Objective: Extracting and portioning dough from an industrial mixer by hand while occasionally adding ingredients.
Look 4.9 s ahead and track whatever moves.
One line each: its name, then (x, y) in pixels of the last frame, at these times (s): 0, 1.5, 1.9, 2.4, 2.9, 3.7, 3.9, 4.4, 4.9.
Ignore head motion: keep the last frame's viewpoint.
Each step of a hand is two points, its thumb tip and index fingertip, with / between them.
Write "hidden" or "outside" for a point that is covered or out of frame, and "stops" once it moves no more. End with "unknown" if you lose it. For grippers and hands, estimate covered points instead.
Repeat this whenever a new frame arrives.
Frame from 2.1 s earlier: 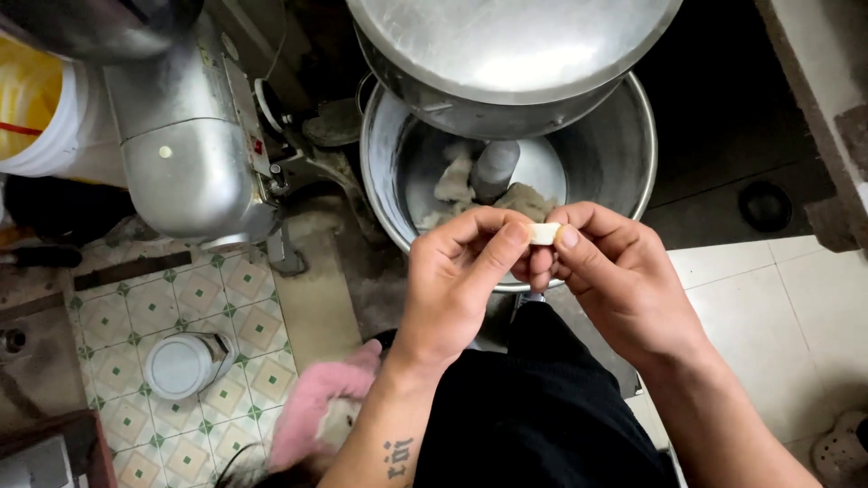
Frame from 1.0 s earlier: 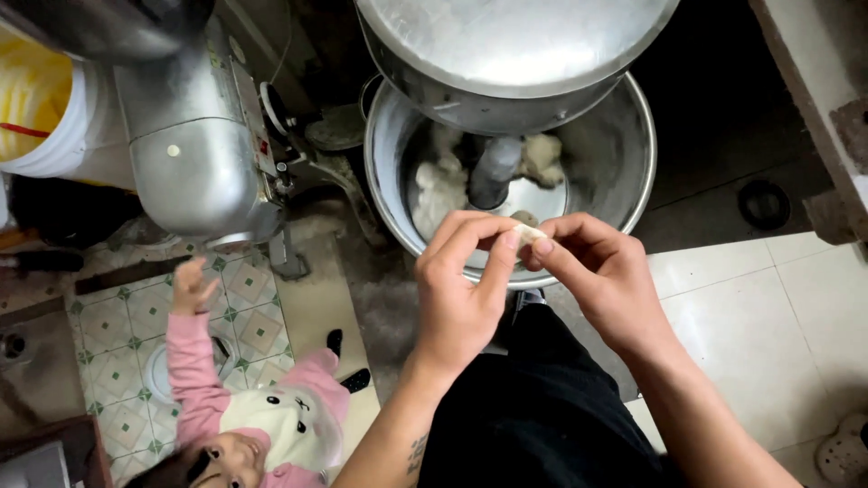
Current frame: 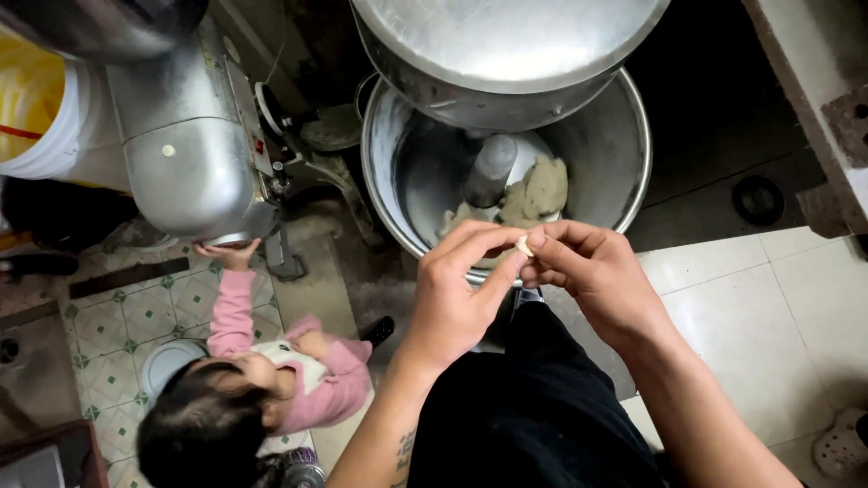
small dough piece: (523, 245) (536, 251) (537, 251) (540, 250) (536, 252) (533, 247) (531, 251) (531, 253) (547, 247)
left hand: (522, 249)/(527, 232) (535, 257)/(536, 257) (533, 254)/(537, 255) (537, 254)/(539, 254) (530, 256)/(531, 260) (528, 255)/(530, 243) (526, 253)/(530, 255) (529, 260)/(530, 259) (550, 251)/(547, 247)
right hand: (532, 237)/(522, 244) (547, 243)/(542, 228) (544, 247)/(536, 242) (547, 241)/(537, 238) (539, 248)/(529, 241) (543, 245)/(540, 230) (540, 249)/(538, 235) (539, 255)/(530, 240) (554, 246)/(545, 237)

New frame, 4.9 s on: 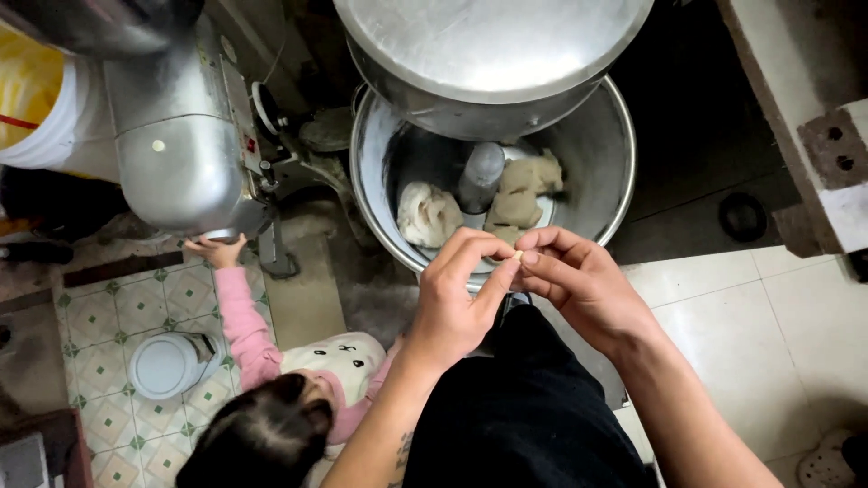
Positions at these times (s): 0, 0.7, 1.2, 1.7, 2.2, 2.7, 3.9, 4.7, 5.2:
small dough piece: (517, 255) (548, 232) (446, 264) hidden hidden hidden (520, 199) (548, 194) (491, 183)
left hand: (516, 259)/(513, 255) (541, 229)/(549, 224) (462, 252)/(475, 260) (456, 272)/(470, 276) (455, 245)/(470, 239) (445, 247)/(456, 244) (523, 208)/(524, 190) (545, 197)/(550, 189) (478, 172)/(485, 172)
right hand: (525, 254)/(519, 245) (545, 235)/(539, 235) (568, 221)/(558, 219) (540, 221)/(540, 219) (525, 216)/(514, 227) (473, 235)/(477, 240) (528, 204)/(513, 208) (545, 193)/(542, 199) (546, 180)/(535, 193)

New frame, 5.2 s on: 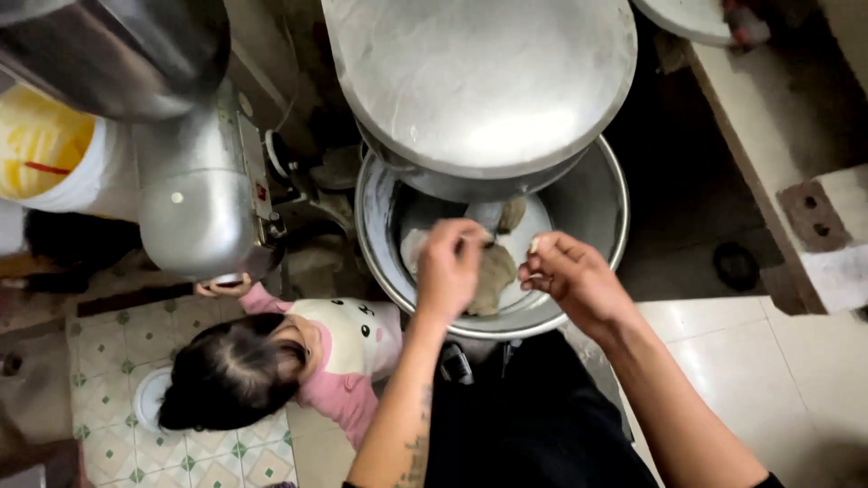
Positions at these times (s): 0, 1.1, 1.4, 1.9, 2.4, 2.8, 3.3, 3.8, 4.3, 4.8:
small dough piece: (486, 243) (501, 265) (491, 263) (498, 260) (505, 257) (503, 263) (501, 286) (505, 286) (511, 281) (515, 284)
small dough piece: (534, 245) (522, 293) hidden hidden hidden hidden hidden hidden hidden hidden
left hand: (473, 232)/(480, 231) (494, 265)/(497, 263) (481, 269)/(485, 258) (481, 255)/(481, 253) (502, 265)/(504, 247) (497, 265)/(502, 262) (498, 289)/(503, 286) (498, 286)/(501, 284) (503, 281)/(505, 284) (508, 288)/(515, 290)
right hand: (538, 240)/(528, 251) (524, 262)/(501, 272) (524, 251)/(489, 261) (522, 246)/(480, 254) (513, 254)/(501, 260) (505, 259)/(495, 268) (503, 282)/(509, 271) (512, 282)/(508, 276) (519, 274)/(513, 281) (518, 283)/(517, 281)

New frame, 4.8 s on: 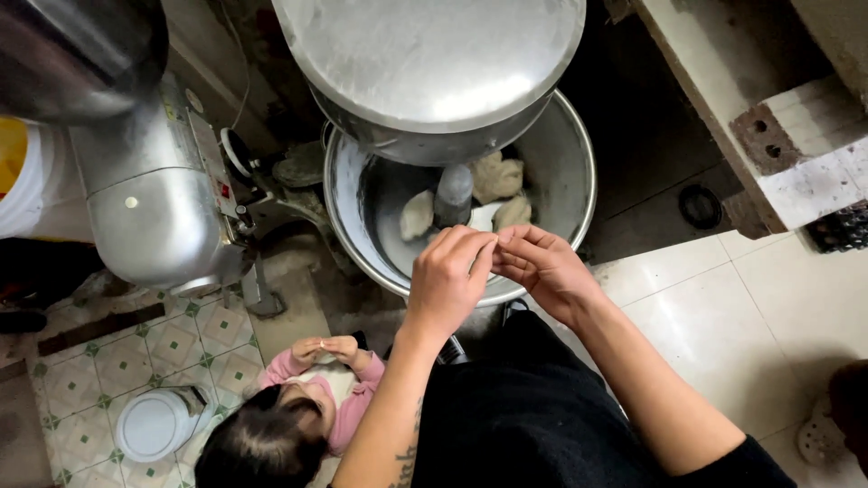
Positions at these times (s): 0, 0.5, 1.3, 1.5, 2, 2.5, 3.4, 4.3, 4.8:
small dough piece: (496, 240) (504, 244) (510, 242) (510, 242) (515, 239) (514, 241) (520, 236) (546, 232) (518, 242)
left hand: (490, 242)/(497, 244) (499, 245)/(502, 245) (505, 244)/(505, 243) (505, 242)/(514, 241) (512, 245)/(512, 243) (508, 244)/(515, 241) (514, 237)/(516, 238) (543, 234)/(543, 235) (514, 242)/(518, 243)
right hand: (500, 240)/(498, 240) (509, 241)/(505, 240) (512, 235)/(509, 236) (516, 238)/(514, 239) (518, 237)/(515, 232) (521, 234)/(515, 238) (524, 234)/(516, 236) (550, 230)/(541, 232) (523, 238)/(514, 239)

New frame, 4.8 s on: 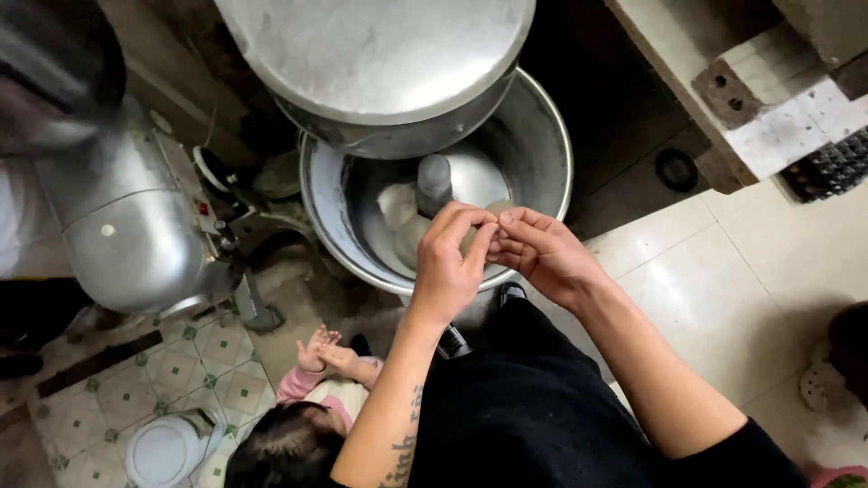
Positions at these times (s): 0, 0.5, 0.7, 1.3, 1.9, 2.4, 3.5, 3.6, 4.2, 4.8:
small dough piece: (496, 222) (469, 243) (453, 256) (455, 274) (476, 250) (476, 246) hidden hidden hidden hidden
left hand: (492, 223)/(496, 223) (465, 246)/(463, 241) (447, 262)/(449, 261) (448, 279)/(450, 269) (470, 253)/(473, 248) (449, 245)/(452, 239) (537, 266)/(520, 237) (545, 270)/(520, 228) (446, 236)/(451, 222) (377, 268)/(381, 256)
right hand: (502, 218)/(493, 221) (475, 239)/(473, 240) (458, 255)/(456, 259) (462, 267)/(462, 266) (482, 245)/(478, 250) (482, 245)/(480, 248) (500, 247)/(498, 263) (499, 254)/(495, 264) (461, 260)/(457, 244) (460, 253)/(461, 251)

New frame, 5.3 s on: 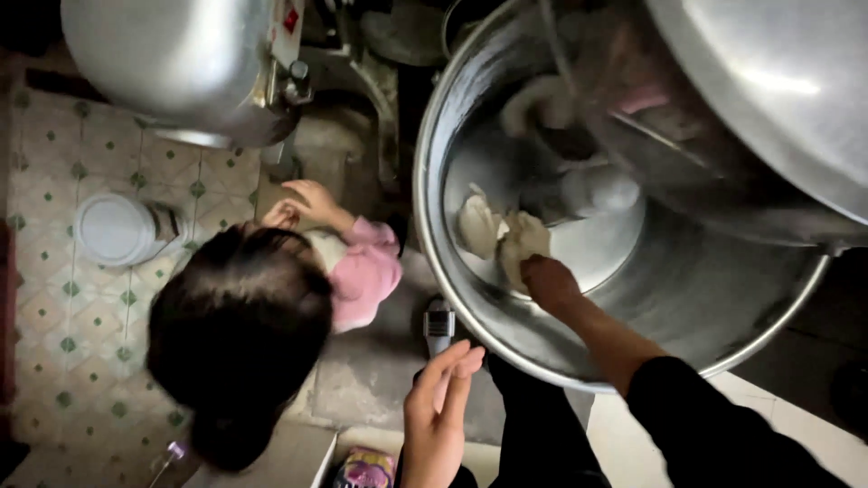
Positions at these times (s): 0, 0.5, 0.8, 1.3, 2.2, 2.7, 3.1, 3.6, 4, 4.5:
ragged dough chunk: hidden (605, 320) (640, 370) (742, 397) (659, 381) (619, 380) (628, 389) (522, 283) (556, 262) (555, 273)
tiny dough bit: hidden hidden hidden hidden hidden hidden hidden (741, 419) (737, 449) (713, 446)
left hand: (462, 368)/(469, 348) (538, 344)/(538, 318) (683, 398)/(675, 357) (744, 411)/(745, 382) (655, 350)/(650, 325) (704, 434)/(676, 380) (672, 394)/(676, 394) (524, 263)/(535, 264) (538, 275)/(543, 230) (563, 253)/(554, 236)
right hand: (530, 279)/(526, 277) (641, 310)/(602, 312) (670, 389)/(697, 320) (770, 399)/(735, 376) (693, 399)/(689, 361) (641, 389)/(652, 355) (661, 398)/(643, 394) (799, 433)/(734, 409) (723, 450)/(724, 424) (735, 455)/(703, 426)

